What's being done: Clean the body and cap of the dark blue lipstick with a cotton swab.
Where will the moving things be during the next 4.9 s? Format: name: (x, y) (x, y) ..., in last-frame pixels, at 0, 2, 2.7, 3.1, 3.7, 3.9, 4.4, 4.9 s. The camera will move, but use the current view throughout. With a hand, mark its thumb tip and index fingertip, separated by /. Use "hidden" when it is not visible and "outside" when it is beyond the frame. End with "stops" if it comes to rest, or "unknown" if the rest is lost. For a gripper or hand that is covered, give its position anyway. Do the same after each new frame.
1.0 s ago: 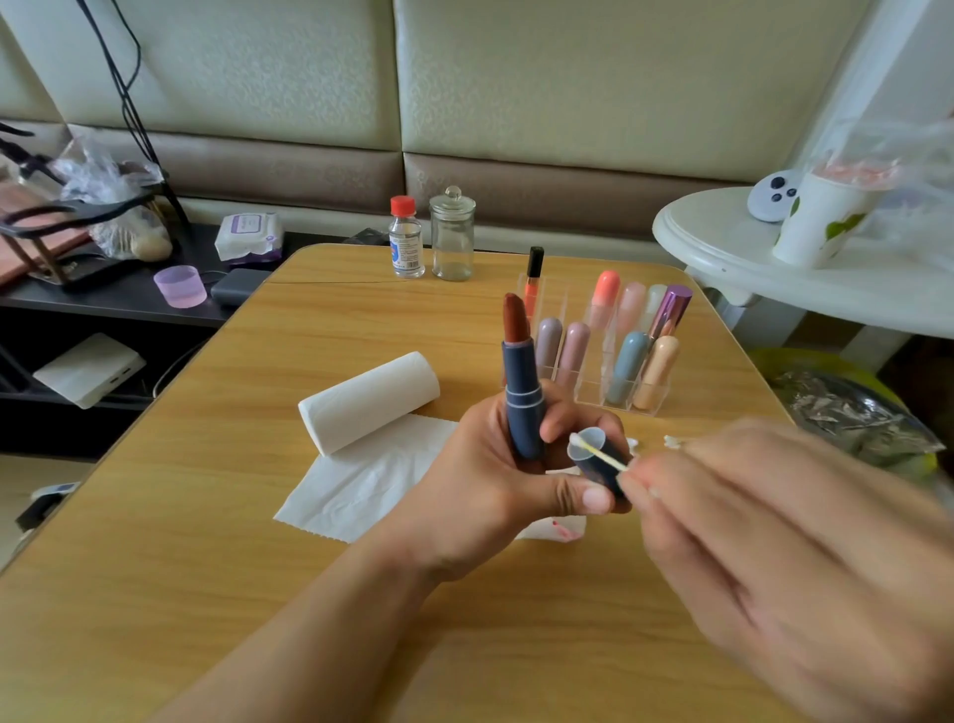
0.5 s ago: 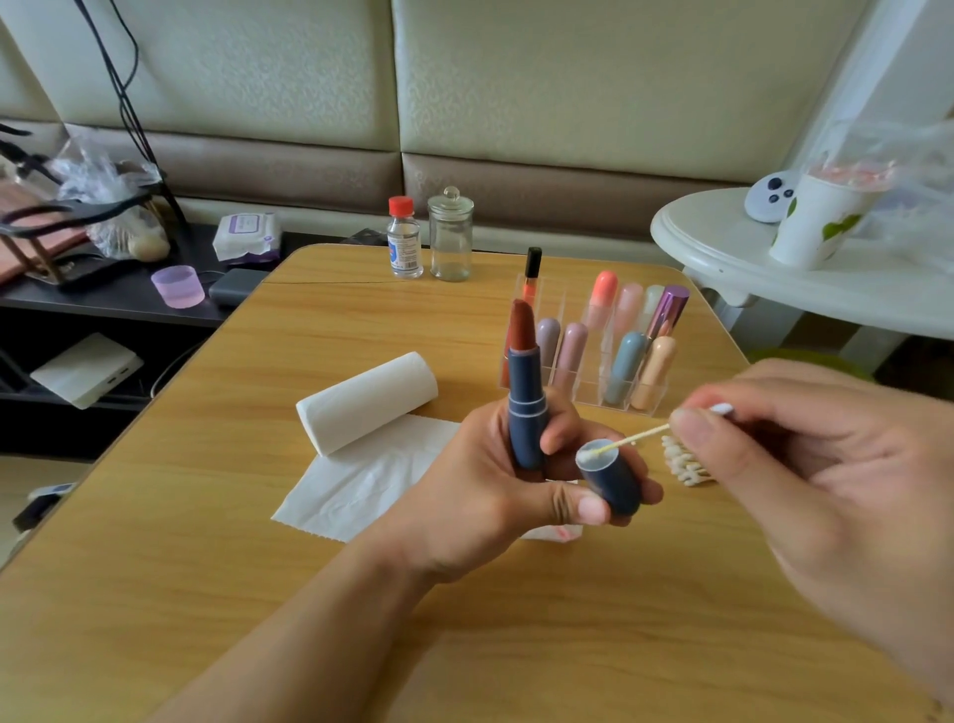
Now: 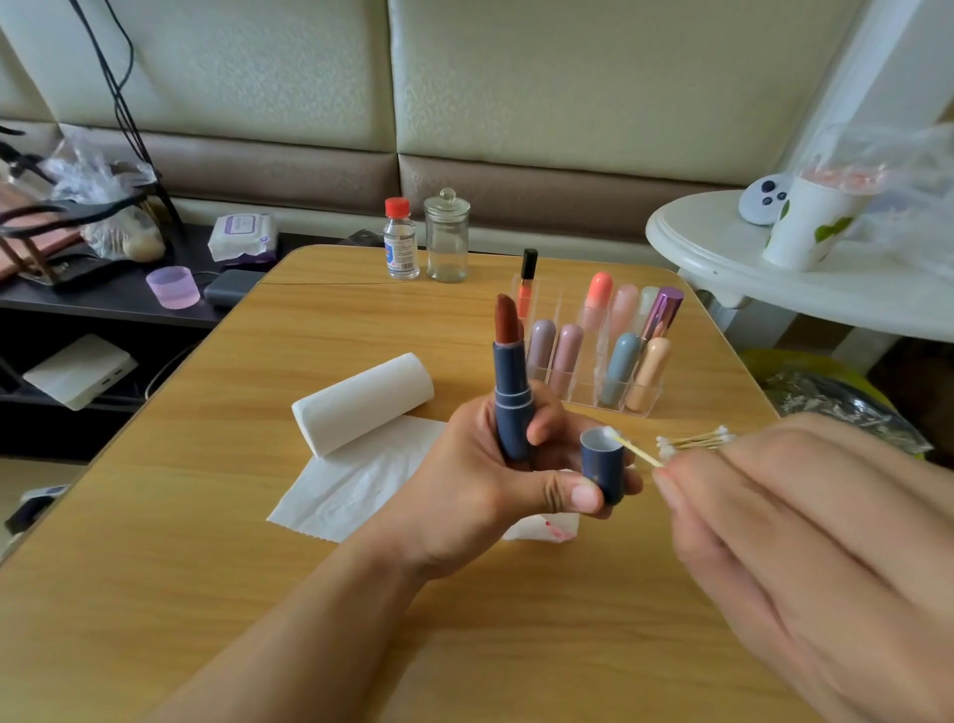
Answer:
dark blue lipstick body: hidden hidden (504, 390) (508, 384) (532, 402) (540, 408) (532, 403) (529, 405)
dark blue lipstick cap: hidden hidden (591, 460) (585, 458) (605, 475) (613, 485) (602, 486) (593, 490)
cotton swab: hidden hidden (697, 504) (683, 492) (670, 480) (668, 479) (678, 496) (661, 524)

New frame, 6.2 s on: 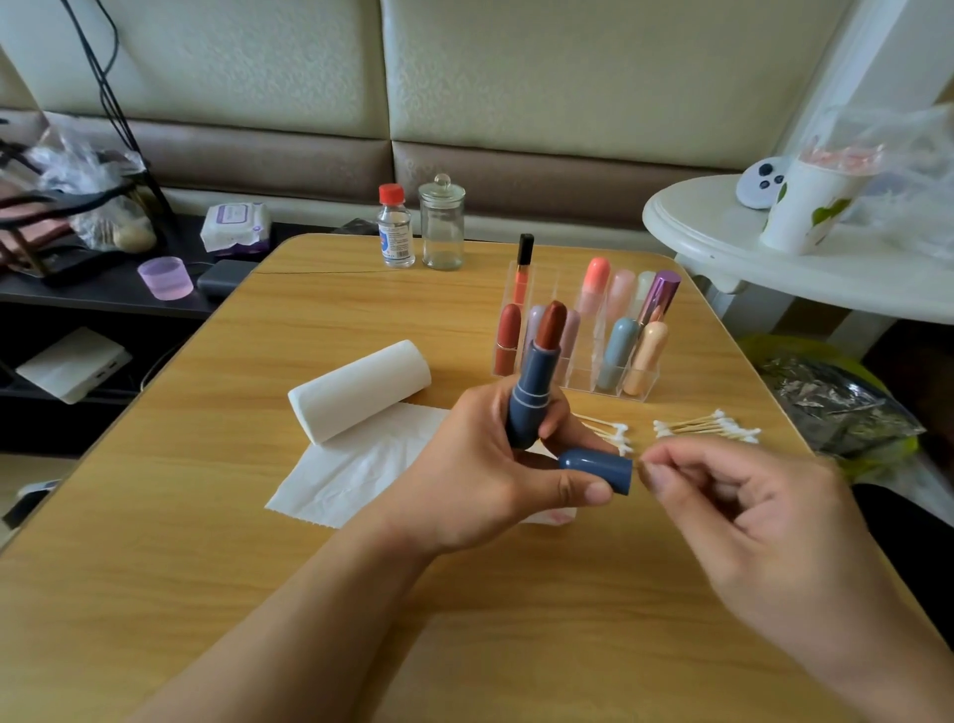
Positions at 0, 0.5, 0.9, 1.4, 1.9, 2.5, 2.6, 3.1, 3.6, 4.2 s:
dark blue lipstick body: (532, 389) (528, 389) (530, 396) (527, 392) (511, 378) (466, 369) (476, 374) (478, 387) (491, 374) (493, 375)
dark blue lipstick cap: (596, 470) (593, 468) (591, 479) (588, 474) (580, 435) (578, 427) (577, 428) (581, 447) (595, 433) (605, 433)
cotton swab: (638, 467) (669, 467) (669, 507) (681, 494) (704, 426) (714, 437) (718, 434) (704, 454) (694, 408) (681, 425)
left hand: (591, 490)/(538, 433) (588, 493)/(538, 433) (591, 501)/(538, 439) (583, 496)/(534, 435) (575, 455)/(530, 418) (592, 448)/(506, 403) (600, 452)/(505, 404) (585, 478)/(506, 428) (588, 472)/(507, 417) (595, 470)/(511, 421)
right hand: (642, 477)/(629, 489) (700, 477)/(678, 479) (704, 514)/(677, 513) (715, 523)/(690, 514) (743, 449)/(719, 461) (747, 454)/(675, 465) (756, 444)/(681, 457) (734, 457)/(680, 463) (728, 436)/(692, 437) (700, 425)/(686, 445)

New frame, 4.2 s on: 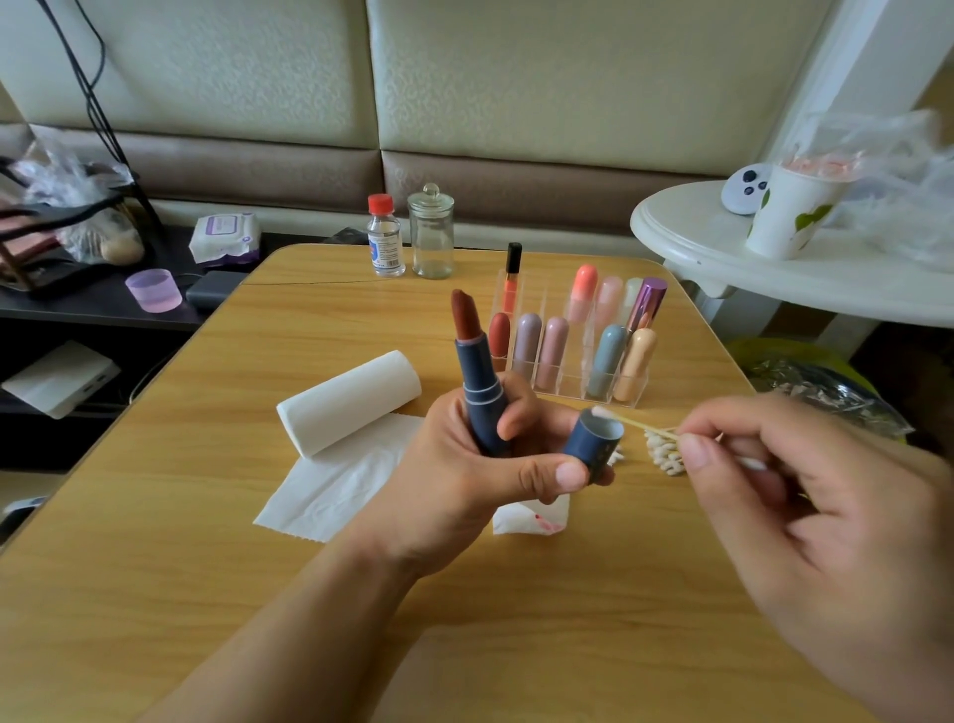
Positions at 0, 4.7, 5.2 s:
dark blue lipstick body: (480, 386) (544, 402) (544, 400)
dark blue lipstick cap: (592, 443) (615, 476) (636, 458)
right hand: (685, 434)/(671, 454) (563, 439)/(589, 463) (565, 431)/(581, 466)

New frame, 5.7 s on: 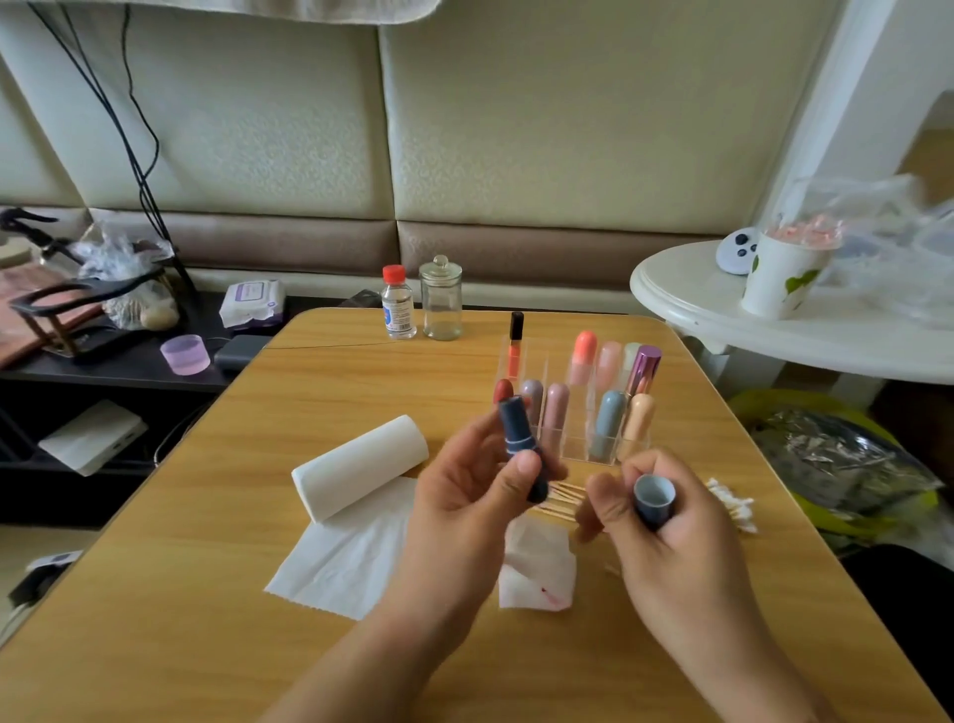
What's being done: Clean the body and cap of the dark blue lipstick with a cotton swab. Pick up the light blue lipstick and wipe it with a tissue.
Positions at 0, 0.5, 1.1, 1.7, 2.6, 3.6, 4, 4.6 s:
dark blue lipstick body: (522, 446) (548, 486) (537, 495) (580, 410) (558, 434) stops
dark blue lipstick cap: (653, 499) (624, 476) (597, 489) (589, 379) (574, 403) stops
light blue lipstick body: (602, 441) (602, 441) (602, 441) (602, 441) (566, 462) (504, 460) (480, 449) (523, 440)
light blue lipstick cap: (611, 407) (611, 407) (611, 407) (611, 407) (594, 429) (601, 459) (554, 512) hidden
left hand: (558, 457)/(550, 404) (586, 509)/(575, 470) (590, 522)/(563, 475) (557, 483)/(561, 466) (571, 469)/(565, 430) (504, 472)/(515, 424) (474, 434)/(494, 443) (510, 441)/(539, 411)
right hand: (589, 486)/(609, 503) (646, 450)/(617, 480) (608, 475)/(578, 451) (581, 385)/(590, 363) (549, 458)/(569, 433) (593, 477)/(603, 453) (546, 555)/(545, 510) (519, 489)/(504, 480)

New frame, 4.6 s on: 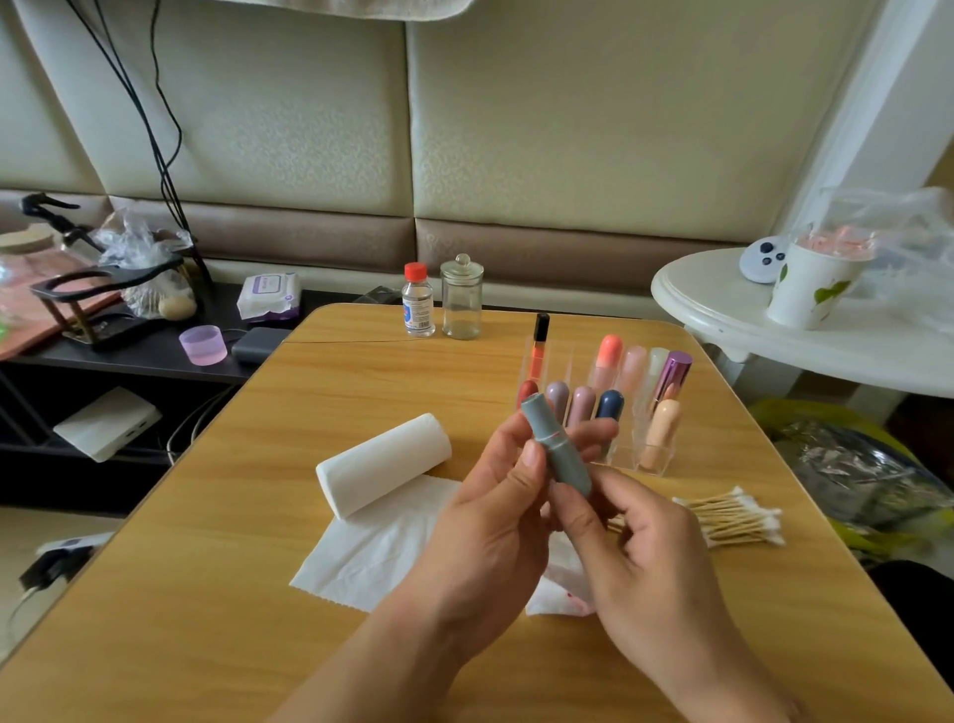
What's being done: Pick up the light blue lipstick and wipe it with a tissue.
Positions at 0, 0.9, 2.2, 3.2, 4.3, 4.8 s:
light blue lipstick body: (556, 443) (554, 467) (557, 483) (567, 492) (556, 481) (574, 492)
left hand: (544, 444)/(570, 414) (552, 447)/(563, 445) (541, 457)/(574, 470) (552, 443)/(578, 464) (547, 444)/(568, 451) (572, 451)/(592, 457)
right hand: (557, 492)/(536, 483) (554, 513)/(564, 564) (542, 519)/(585, 565) (569, 537)/(584, 594) (615, 463)/(553, 560) (608, 466)/(591, 564)

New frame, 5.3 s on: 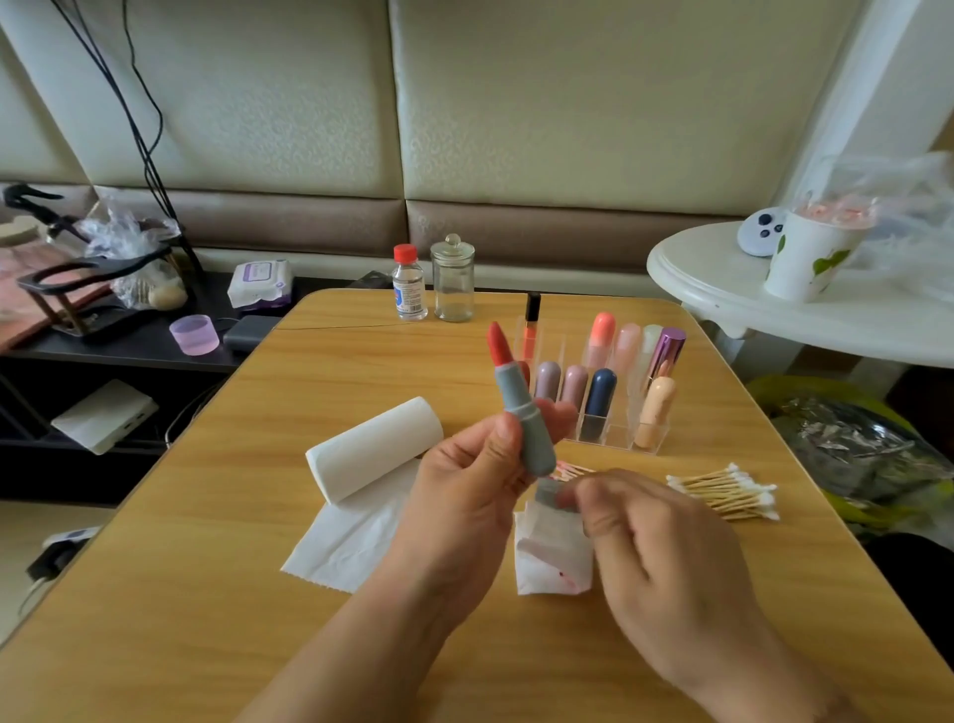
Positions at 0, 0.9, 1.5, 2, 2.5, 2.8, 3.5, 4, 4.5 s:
light blue lipstick body: (525, 414) (578, 437) (611, 478) (604, 476) (533, 429) (543, 432) (480, 408) (443, 395) (422, 389)
light blue lipstick cap: (553, 493) (553, 493) (553, 493) (553, 493) (553, 493) (553, 493) (532, 479) (522, 472) (492, 463)
small stained tissue: (553, 550) (592, 472) (631, 491) (598, 477) (530, 434) (537, 435) (480, 415) (445, 403) (418, 397)
left hand: (529, 405)/(563, 406) (581, 464)/(596, 443) (561, 436)/(583, 416) (578, 444)/(609, 474) (521, 402)/(559, 416) (520, 412)/(564, 419) unknown
right hand: (579, 487)/(554, 506) (582, 435)/(564, 427) (630, 464)/(552, 441) (592, 434)/(525, 445) (566, 484)/(575, 465) (535, 485)/(552, 439) unknown

